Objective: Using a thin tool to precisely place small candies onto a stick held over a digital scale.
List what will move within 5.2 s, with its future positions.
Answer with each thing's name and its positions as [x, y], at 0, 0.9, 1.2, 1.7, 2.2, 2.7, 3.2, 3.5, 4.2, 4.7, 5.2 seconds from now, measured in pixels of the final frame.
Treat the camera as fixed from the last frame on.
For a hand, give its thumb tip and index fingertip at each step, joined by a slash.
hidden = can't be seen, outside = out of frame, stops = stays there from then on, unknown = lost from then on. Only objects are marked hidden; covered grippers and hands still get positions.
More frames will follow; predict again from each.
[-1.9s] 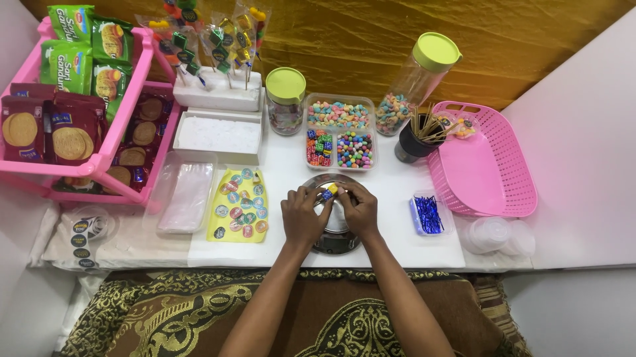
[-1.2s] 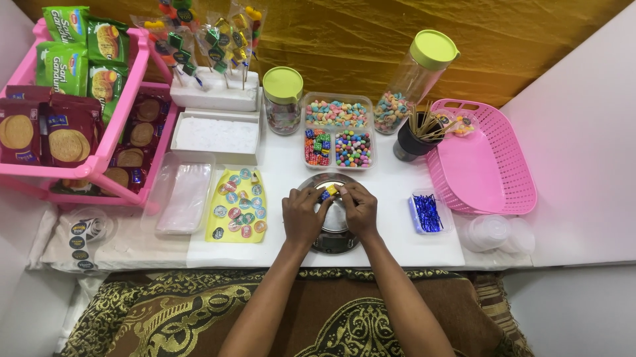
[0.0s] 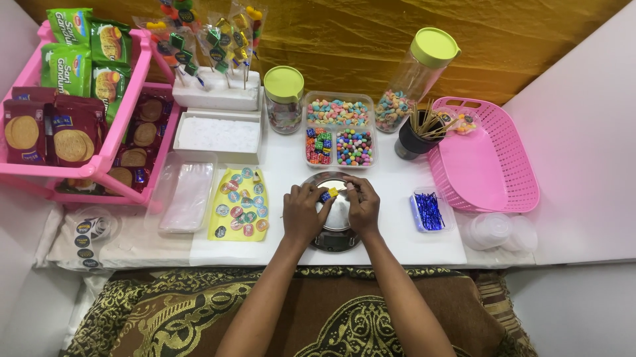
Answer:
green wrapped candy: hidden hidden hidden hidden hidden hidden hidden hidden hidden [323, 142] [354, 160]
right hand: [350, 184]/[343, 178] [349, 187]/[347, 182] [344, 188]/[344, 179] [344, 189]/[344, 174] [345, 188]/[345, 173] [344, 189]/[345, 175] [341, 188]/[342, 183] [341, 187]/[343, 184] [320, 152]/[318, 139] [322, 150]/[323, 139] [346, 161]/[351, 154]

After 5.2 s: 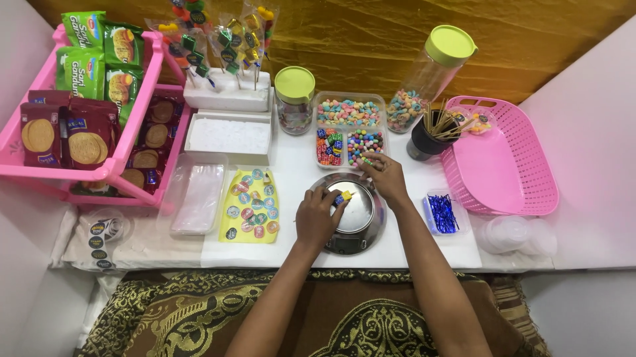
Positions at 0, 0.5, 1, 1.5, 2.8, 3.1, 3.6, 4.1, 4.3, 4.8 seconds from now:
green wrapped candy: [366, 162] [368, 184] [364, 190] [360, 188] [354, 190] stops
right hand: [358, 163]/[363, 156] [365, 178]/[365, 174] [365, 182]/[365, 178] [365, 180]/[360, 178] [355, 184]/[356, 180] [351, 183]/[352, 181] [351, 188]/[350, 179] [350, 189]/[351, 181] [351, 189]/[353, 178] [351, 188]/[358, 178]

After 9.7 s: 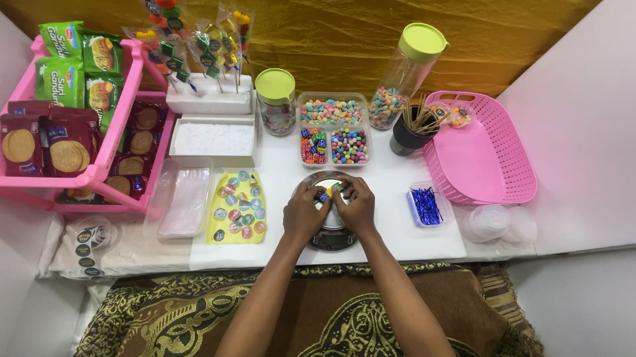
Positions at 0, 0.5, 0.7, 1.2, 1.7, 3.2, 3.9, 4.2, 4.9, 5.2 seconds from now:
left hand: [331, 200]/[324, 192] [331, 201]/[323, 191] [331, 202]/[321, 190] [326, 200]/[319, 191] [327, 201]/[321, 193] [327, 235]/[316, 245] [313, 224]/[298, 200] [308, 225]/[317, 216] [307, 232]/[307, 226] [312, 254]/[306, 228]

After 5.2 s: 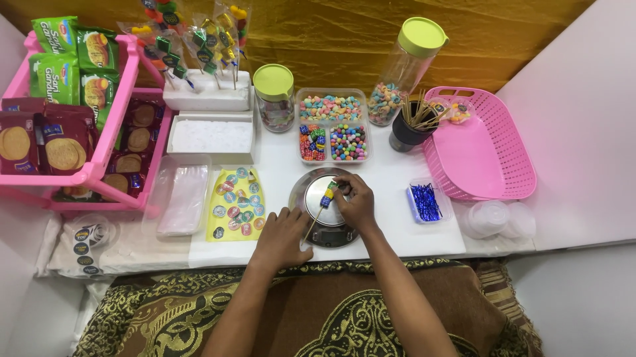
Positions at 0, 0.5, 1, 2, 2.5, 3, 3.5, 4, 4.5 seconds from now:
left hand: [311, 250]/[305, 224] [323, 206]/[321, 199] [329, 207]/[320, 189] [326, 208]/[324, 184] [327, 208]/[324, 185] [331, 217]/[324, 184] stops
right hand: [335, 189]/[335, 181] [334, 188]/[335, 180] [333, 188]/[334, 181] [329, 188]/[330, 182] [329, 189]/[328, 182] [329, 189]/[328, 183] [329, 189]/[328, 184] [325, 192]/[327, 184] [317, 207]/[322, 186]

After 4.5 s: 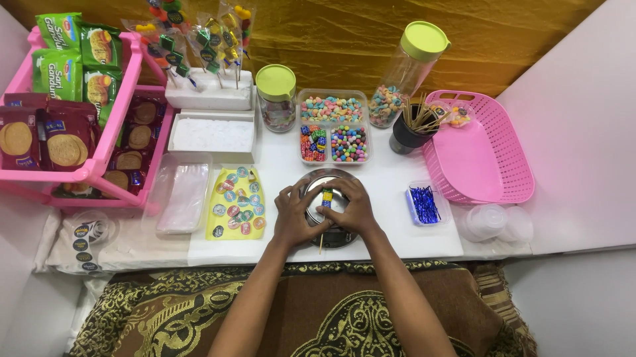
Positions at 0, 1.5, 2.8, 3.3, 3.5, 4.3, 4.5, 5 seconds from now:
left hand: [332, 223]/[322, 186] [332, 224]/[322, 185] [327, 220]/[322, 188] [327, 217]/[323, 188] [325, 215]/[323, 188] stops
right hand: [317, 209]/[322, 187] [315, 206]/[323, 188] [320, 200]/[322, 187] [321, 200]/[323, 186] [321, 200]/[323, 187] [325, 196]/[322, 187] stops

